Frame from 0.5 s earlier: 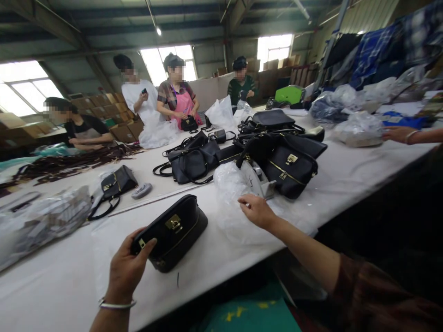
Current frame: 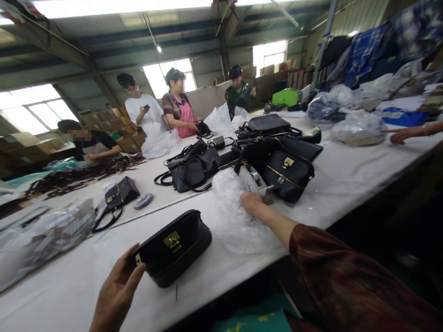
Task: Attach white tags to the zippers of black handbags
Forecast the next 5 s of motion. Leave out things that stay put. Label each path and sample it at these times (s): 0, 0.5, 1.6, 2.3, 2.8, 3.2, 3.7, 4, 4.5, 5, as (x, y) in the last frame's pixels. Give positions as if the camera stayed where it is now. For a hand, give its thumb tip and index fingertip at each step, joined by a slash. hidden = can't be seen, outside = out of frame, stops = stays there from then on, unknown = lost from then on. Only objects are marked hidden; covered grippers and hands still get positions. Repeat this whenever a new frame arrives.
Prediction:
small white tag: hidden (241, 203) (186, 254) (184, 254) (183, 262) (180, 260) stops
right hand: (246, 201)/(245, 202) (244, 205)/(245, 210) (185, 252)/(186, 255) (187, 253)/(186, 257) (184, 264)/(188, 267) (182, 260)/(186, 266) stops

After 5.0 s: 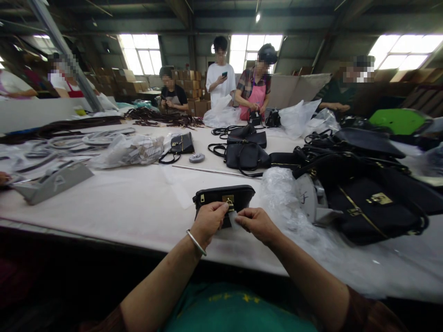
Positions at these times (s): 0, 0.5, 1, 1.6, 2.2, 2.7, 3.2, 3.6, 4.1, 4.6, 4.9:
small white tag: (233, 216) (233, 216) (234, 215) (232, 214) (231, 216) (229, 215) (225, 215) (222, 213) (221, 212) (227, 210) (228, 210)
left hand: (231, 203)/(230, 209) (230, 203)/(230, 209) (231, 203)/(231, 210) (229, 205)/(231, 211) (226, 205)/(227, 214) (227, 213)/(230, 211) (221, 211)/(224, 212) (220, 207)/(222, 211) (221, 206)/(223, 208) (225, 205)/(225, 206) (226, 204)/(226, 205)
right hand: (235, 219)/(237, 224) (235, 218)/(237, 222) (234, 218)/(238, 221) (233, 215)/(237, 219) (230, 215)/(234, 219) (229, 212)/(231, 207) (228, 213)/(229, 206) (232, 206)/(223, 199) (227, 205)/(222, 203) (238, 205)/(229, 194) (237, 207)/(229, 197)

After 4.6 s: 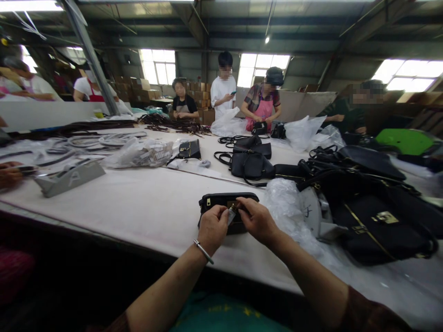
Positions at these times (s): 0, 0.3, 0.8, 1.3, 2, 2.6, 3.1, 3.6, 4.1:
right hand: (242, 211)/(235, 200) (242, 213)/(234, 203) (240, 212)/(238, 209) (232, 214)/(230, 224) (233, 212)/(230, 216) (232, 206)/(231, 214) (239, 206)/(238, 211) (239, 207)/(229, 206) (239, 207)/(231, 206)

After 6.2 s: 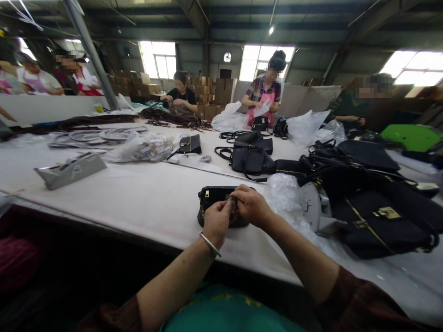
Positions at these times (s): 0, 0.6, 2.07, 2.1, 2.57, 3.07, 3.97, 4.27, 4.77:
right hand: (238, 199)/(229, 199) (233, 197)/(230, 201) (235, 199)/(233, 204) (235, 199)/(232, 204) (271, 205)/(266, 204) (339, 206)/(338, 211) (336, 228)/(337, 231) (337, 230)/(335, 235) (231, 208)/(230, 215)

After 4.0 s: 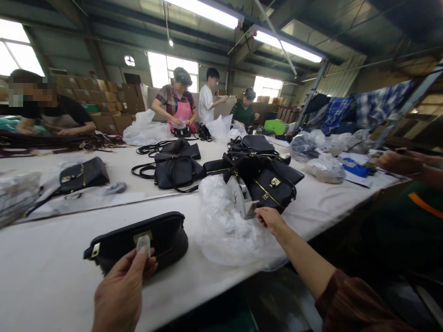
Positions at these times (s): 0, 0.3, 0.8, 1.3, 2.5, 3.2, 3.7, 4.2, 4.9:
small black handbag with gold lock: (140, 245) (137, 247) (136, 252) (123, 263) (114, 270) (118, 269) (118, 270) (122, 267) (128, 267)
small white tag: (143, 246) (141, 247) (141, 253) (136, 257) (131, 265) (130, 267) (132, 265) (135, 266) (136, 272)
left hand: (150, 246)/(147, 247) (149, 246)/(146, 247) (144, 254)/(149, 252) (139, 258)/(147, 253) (133, 263)/(142, 259) (132, 267)/(133, 257) (134, 264)/(139, 257) (134, 261)/(140, 259) (135, 273)/(136, 269)
right hand: (256, 211)/(257, 213) (255, 214)/(255, 219) (135, 267)/(138, 275) (134, 258)/(139, 265) (129, 260)/(139, 265) (134, 254)/(146, 260) (137, 256)/(146, 264) (147, 258)/(148, 266) (142, 267)/(143, 273)

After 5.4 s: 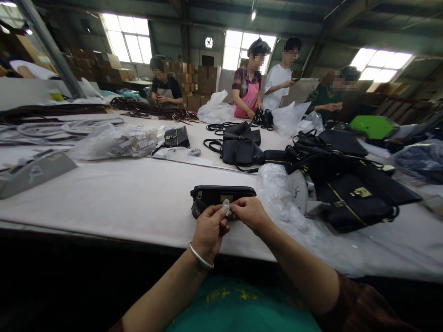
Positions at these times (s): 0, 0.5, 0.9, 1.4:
left hand: (230, 206)/(227, 206) (229, 208)/(229, 207) (222, 216)/(226, 209) (224, 210)/(226, 212)

